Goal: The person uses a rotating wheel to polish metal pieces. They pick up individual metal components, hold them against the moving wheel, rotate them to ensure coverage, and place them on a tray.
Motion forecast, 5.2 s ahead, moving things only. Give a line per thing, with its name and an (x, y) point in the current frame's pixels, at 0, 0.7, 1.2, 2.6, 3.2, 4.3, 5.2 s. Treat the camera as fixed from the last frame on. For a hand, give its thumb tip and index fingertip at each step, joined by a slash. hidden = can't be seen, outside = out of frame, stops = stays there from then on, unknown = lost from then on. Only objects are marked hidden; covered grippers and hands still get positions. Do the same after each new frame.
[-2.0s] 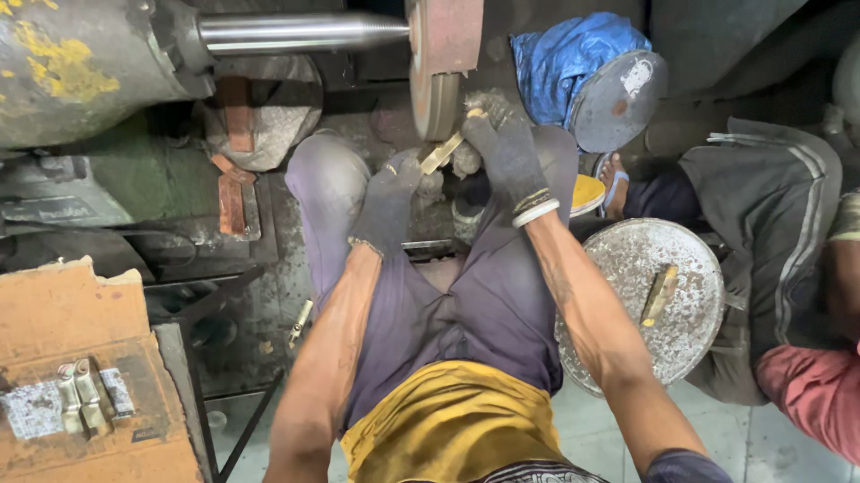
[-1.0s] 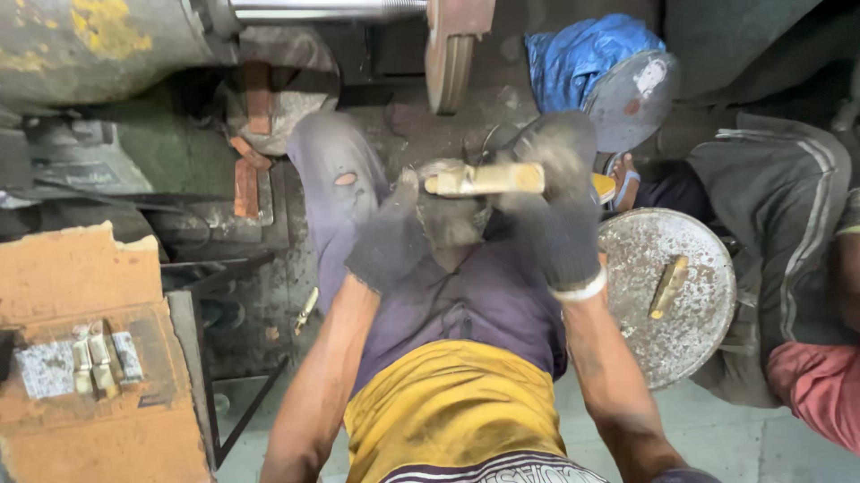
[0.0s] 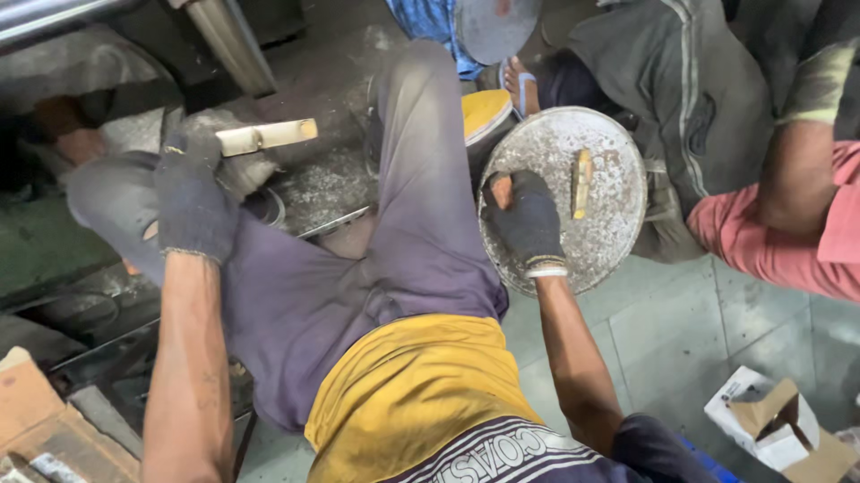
shiny brass handle: (259, 137) (251, 148) (233, 137) (262, 196) (244, 144) (242, 133) (244, 132)
reddish polishing compound bar: (501, 192) (400, 199) (311, 177) hidden (507, 222) stops
left hand: (208, 143)/(217, 134) (200, 147)/(220, 140) (199, 139)/(201, 123) (189, 200)/(213, 175) (198, 144)/(211, 140) (186, 126)/(210, 128) (196, 123)/(214, 126)
right hand: (488, 205)/(509, 190) (385, 225)/(364, 156) (255, 175)/(241, 155) (359, 211)/(356, 170) (279, 149)/(277, 141) (279, 131)/(280, 144) (280, 131)/(277, 144)

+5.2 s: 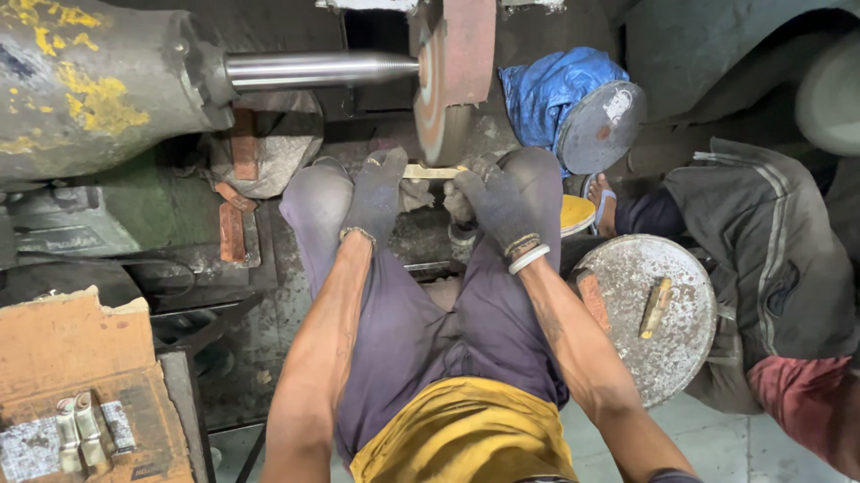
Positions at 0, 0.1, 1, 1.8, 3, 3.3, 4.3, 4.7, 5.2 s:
shiny brass handle: (431, 172) (430, 173) (437, 212) (440, 168) (495, 223) (520, 306) (472, 198) (460, 179) (450, 175)
left hand: (398, 154)/(405, 159) (402, 152)/(409, 162) (408, 231)/(408, 195) (410, 167)/(413, 155) (471, 248)/(466, 239) (447, 305)/(452, 302) (425, 186)/(438, 192) (421, 168)/(433, 181) (414, 160)/(431, 179)
right hand: (464, 179)/(454, 188) (459, 175)/(452, 186) (477, 221)/(471, 191) (465, 175)/(451, 175) (503, 231)/(484, 244) (517, 332)/(501, 299) (495, 211)/(489, 203) (482, 187)/(472, 179) (468, 178)/(457, 182)

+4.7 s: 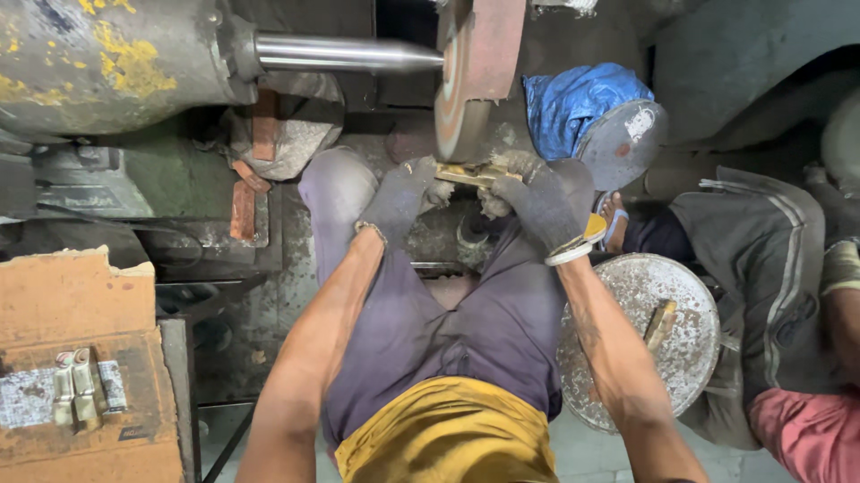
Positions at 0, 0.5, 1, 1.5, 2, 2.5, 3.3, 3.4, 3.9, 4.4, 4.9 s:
shiny brass handle: (473, 176) (463, 171) (461, 170) (466, 168) (454, 171) (487, 217) (465, 170) stops
left hand: (434, 161)/(446, 176) (428, 153)/(443, 174) (426, 151)/(440, 168) (434, 152)/(446, 170) (416, 152)/(434, 174) (439, 231)/(453, 207) (448, 172)/(451, 176) (448, 170)/(451, 179) (441, 168)/(439, 169) (439, 164)/(437, 181) (433, 167)/(435, 186)
right hand: (494, 185)/(485, 176) (481, 174)/(470, 177) (483, 168)/(475, 167) (492, 169)/(482, 176) (481, 172)/(473, 180) (522, 232)/(507, 208) (499, 167)/(484, 163) (496, 166)/(483, 163) (492, 161)/(478, 172) (488, 158)/(486, 174) (486, 159)/(480, 183)

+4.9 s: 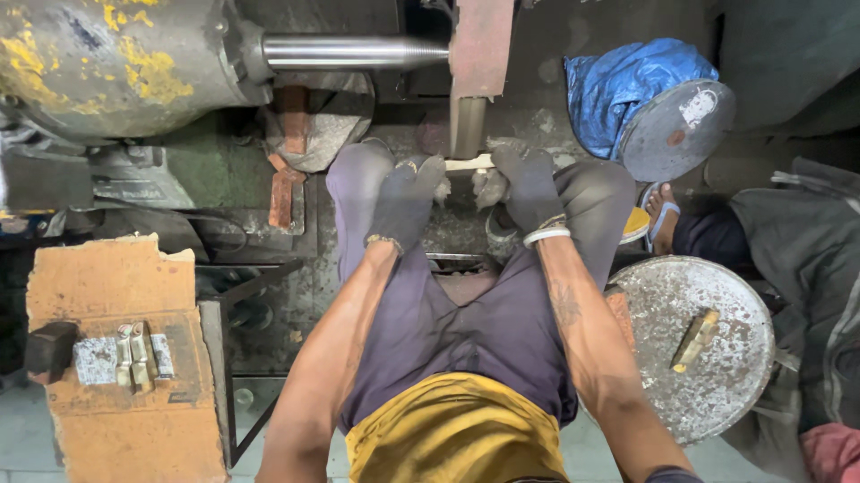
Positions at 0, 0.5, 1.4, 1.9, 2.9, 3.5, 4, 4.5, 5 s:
shiny brass handle: (466, 164) (486, 208) (512, 268) (463, 179) (464, 165) (460, 161) (456, 158) (463, 161) (455, 159)
left hand: (435, 164)/(440, 183) (434, 189)/(456, 203) (448, 271)/(468, 243) (417, 178)/(434, 175) (423, 159)/(434, 172) (428, 152)/(437, 156) (420, 148)/(437, 172) (425, 152)/(443, 169) (420, 154)/(430, 160)
right hand: (495, 155)/(489, 179) (525, 219)/(517, 206) (522, 300)/(531, 261) (477, 198)/(487, 161) (480, 169)/(470, 177) (489, 150)/(481, 166) (486, 150)/(479, 166) (498, 153)/(488, 169) (486, 150)/(481, 157)

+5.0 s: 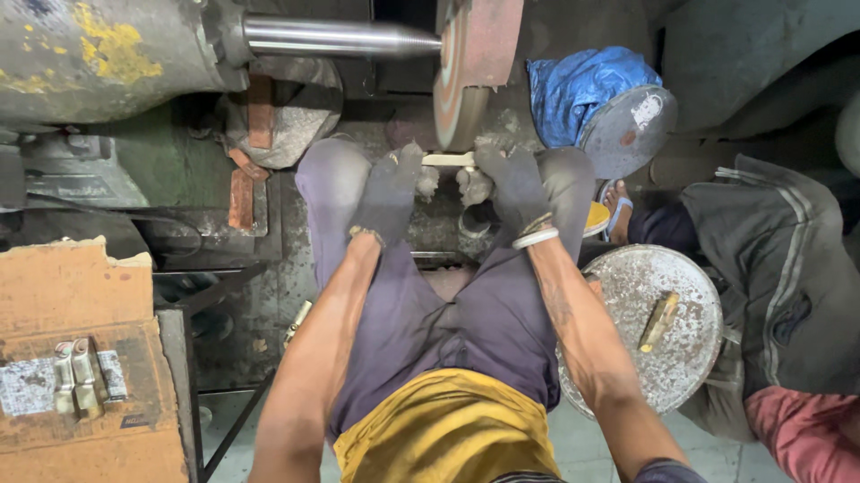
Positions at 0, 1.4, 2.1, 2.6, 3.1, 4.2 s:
shiny brass handle: (449, 160) (514, 316) (470, 248) (455, 193) (452, 185) (475, 282)
left hand: (416, 154)/(421, 160) (516, 269)/(520, 262) (461, 213)/(479, 207) (447, 164)/(462, 167) (430, 166)/(444, 166) (464, 315)/(450, 260)
right hand: (478, 151)/(473, 158) (530, 367)/(499, 307) (462, 297)/(445, 254) (453, 208)/(438, 190) (453, 196)/(447, 193) (478, 316)/(462, 274)

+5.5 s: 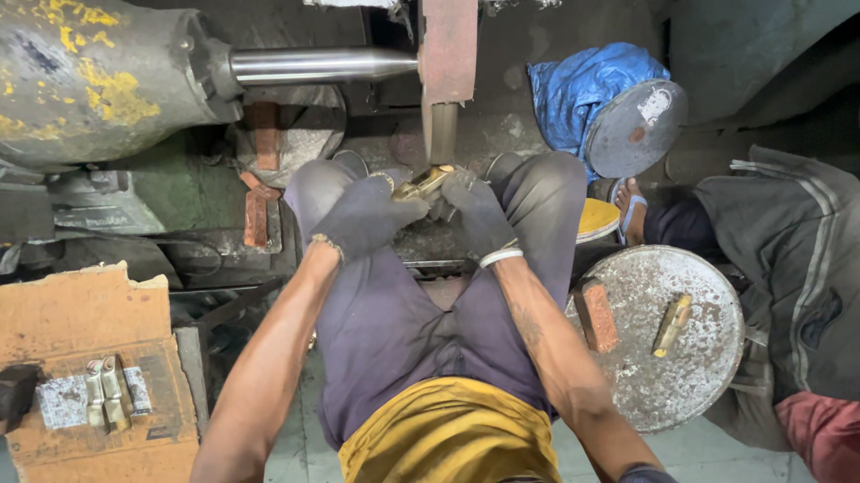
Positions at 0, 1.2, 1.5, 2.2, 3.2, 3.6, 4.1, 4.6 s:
shiny brass handle: (422, 185) (411, 231) (399, 293) (142, 387) hidden hidden hidden hidden
dull brass handle: (672, 325) (672, 325) (672, 325) (672, 325) (672, 325) (691, 325) (710, 321) (463, 343)
left hand: (423, 206)/(403, 202) (399, 263)/(388, 253) (380, 332)/(378, 295) (163, 388)/(139, 400) (258, 294)/(248, 272) (428, 299)/(433, 268) (537, 334)/(562, 296) (402, 329)/(414, 306)
right hand: (447, 180)/(434, 190) (437, 222)/(419, 220) (427, 291)/(416, 260) (390, 296)/(388, 270) (654, 323)/(665, 315) (658, 317)/(686, 319) (712, 325)/(706, 327) (491, 348)/(502, 308)

